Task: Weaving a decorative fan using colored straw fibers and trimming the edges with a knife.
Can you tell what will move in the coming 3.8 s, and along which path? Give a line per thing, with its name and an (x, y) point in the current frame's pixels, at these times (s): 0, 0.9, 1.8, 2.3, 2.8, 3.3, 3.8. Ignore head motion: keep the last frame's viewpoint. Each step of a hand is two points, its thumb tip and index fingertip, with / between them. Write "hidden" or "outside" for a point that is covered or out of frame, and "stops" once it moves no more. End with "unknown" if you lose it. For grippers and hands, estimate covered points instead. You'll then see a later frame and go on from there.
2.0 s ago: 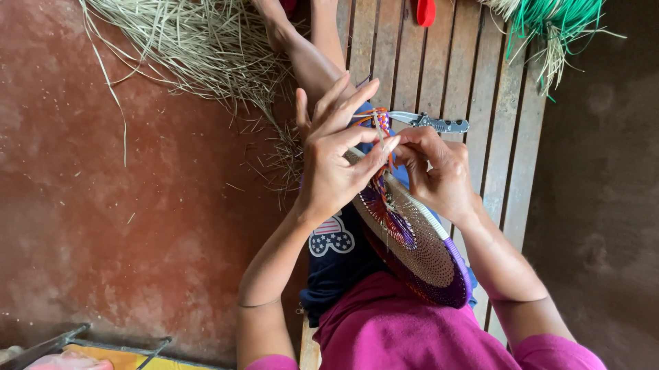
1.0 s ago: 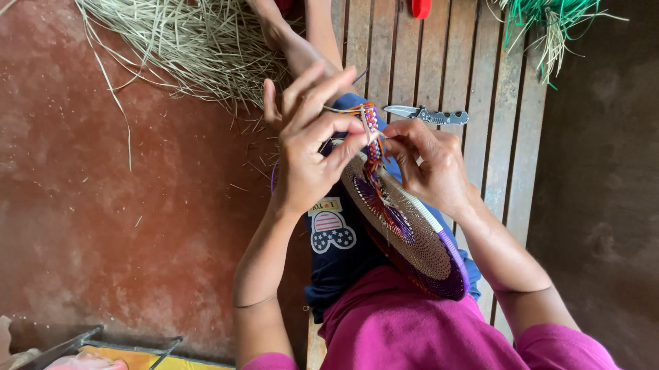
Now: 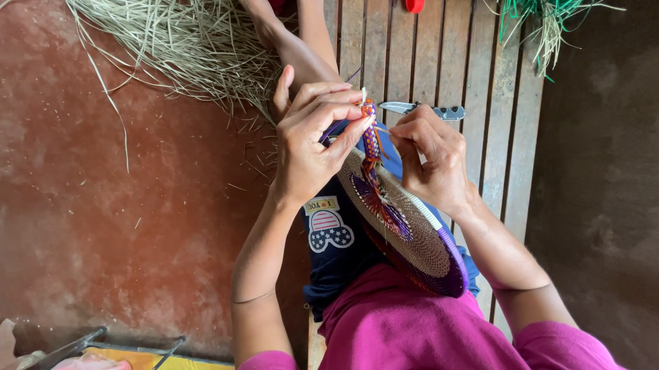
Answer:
woven straw fan with braided handle: (397, 216) (399, 215) (390, 221) (357, 208) (350, 197) (355, 205) (353, 205)
small thin weaving pick: hidden (400, 104) (470, 117) (346, 123) hidden hidden hidden
left hand: (371, 116)/(359, 121) (376, 121)/(367, 125) (364, 131)/(361, 105) (320, 112)/(329, 100) (321, 109)/(327, 99) (323, 120)/(328, 113) (306, 80)/(272, 81)
right hand: (397, 129)/(393, 140) (377, 137)/(388, 132) (465, 134)/(472, 105) (353, 127)/(343, 115) (352, 126)/(341, 116) (346, 131)/(343, 132) (340, 129)/(339, 129)

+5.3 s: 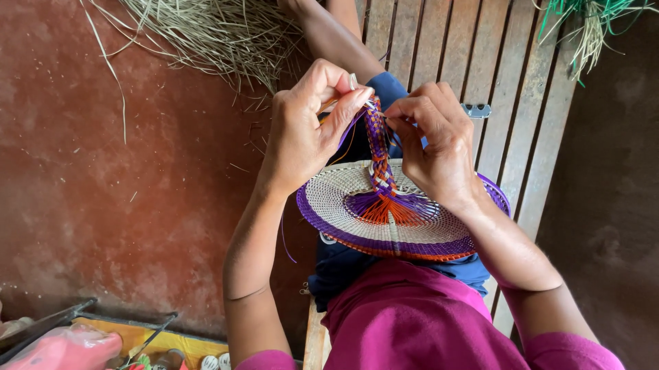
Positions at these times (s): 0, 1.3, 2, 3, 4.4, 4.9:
small thin weaving pick: hidden (385, 117) (443, 158) (385, 127) hidden hidden
left hand: (366, 95)/(347, 99) (377, 103)/(374, 108) (373, 105)/(365, 98) (372, 112)/(367, 106) (375, 118)/(363, 129) (377, 134)/(371, 136)
right hand: (393, 109)/(391, 119) (387, 120)/(389, 113) (403, 138)/(388, 144) (388, 129)/(378, 125) (381, 116)/(375, 115) (380, 117)/(377, 116)

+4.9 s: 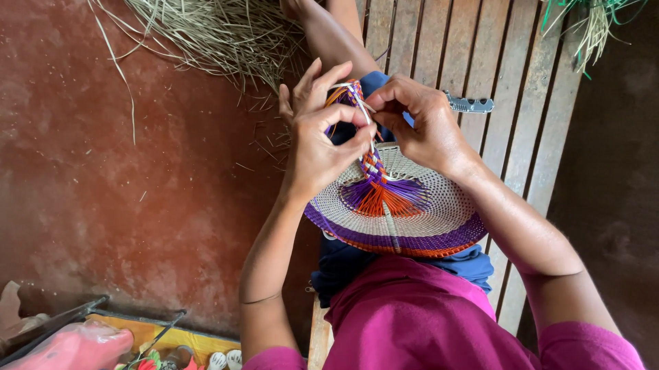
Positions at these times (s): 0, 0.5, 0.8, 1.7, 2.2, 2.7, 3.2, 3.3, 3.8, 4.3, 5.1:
small thin weaving pick: hidden hidden hidden (389, 97) (386, 141) (410, 138) (377, 113) (376, 115) (373, 118) (385, 134) hidden
left hand: (373, 128)/(367, 130) (357, 90)/(346, 92) (357, 89)/(346, 90) (366, 92)/(356, 95) (367, 99)/(356, 100) (373, 112)/(361, 97) (363, 99)/(349, 98) (362, 100)/(350, 97) (362, 105)/(352, 96) (361, 105)/(352, 99) (356, 114)/(344, 107)
right hand: (376, 111)/(372, 110) (383, 107)/(373, 108) (381, 99)/(374, 103) (396, 108)/(390, 98) (390, 137)/(385, 145) (400, 144)/(392, 149) (386, 115)/(378, 109) (379, 120)/(373, 111) (371, 126)/(370, 119) (368, 130)/(371, 122) (365, 130)/(369, 122)

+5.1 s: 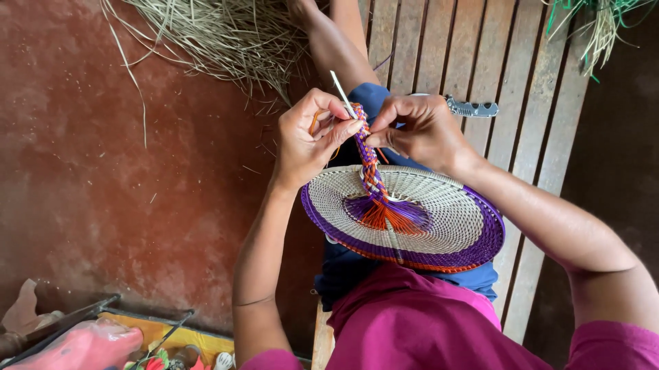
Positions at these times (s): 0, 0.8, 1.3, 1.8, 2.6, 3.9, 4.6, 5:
woven straw fan with braided handle: (392, 211) (385, 204) (386, 202) (386, 201) (392, 201) (399, 193) (402, 176) (404, 193)
left hand: (356, 123)/(344, 115) (361, 111)/(334, 131) (355, 121)/(343, 128) (350, 104)/(338, 103) (360, 105)/(352, 108) (370, 97)/(361, 99) (289, 83)/(292, 78) (352, 157)/(347, 139)
right hand: (365, 138)/(368, 130) (356, 123)/(358, 120) (361, 122)/(362, 118) (358, 110)/(361, 111) (374, 130)/(372, 122) (400, 143)/(399, 147) (472, 91)/(474, 69) (461, 126)/(450, 102)

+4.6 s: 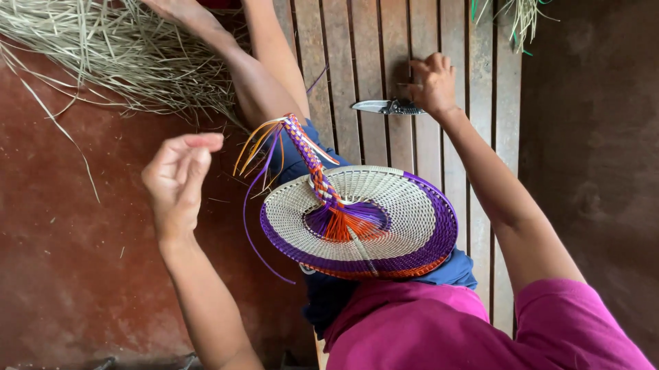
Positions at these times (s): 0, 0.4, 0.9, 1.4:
woven straw fan with braided handle: (353, 217) (359, 234) (349, 236) (324, 229)
folding knife: (395, 107) (395, 107) (450, 90) (388, 195)
left hand: (206, 152)/(210, 142) (300, 201)/(291, 183) (301, 182)/(288, 166) (298, 118)/(302, 111)
right hand: (415, 86)/(411, 64) (411, 122)/(396, 102) (454, 112)/(456, 87) (397, 210)/(385, 182)

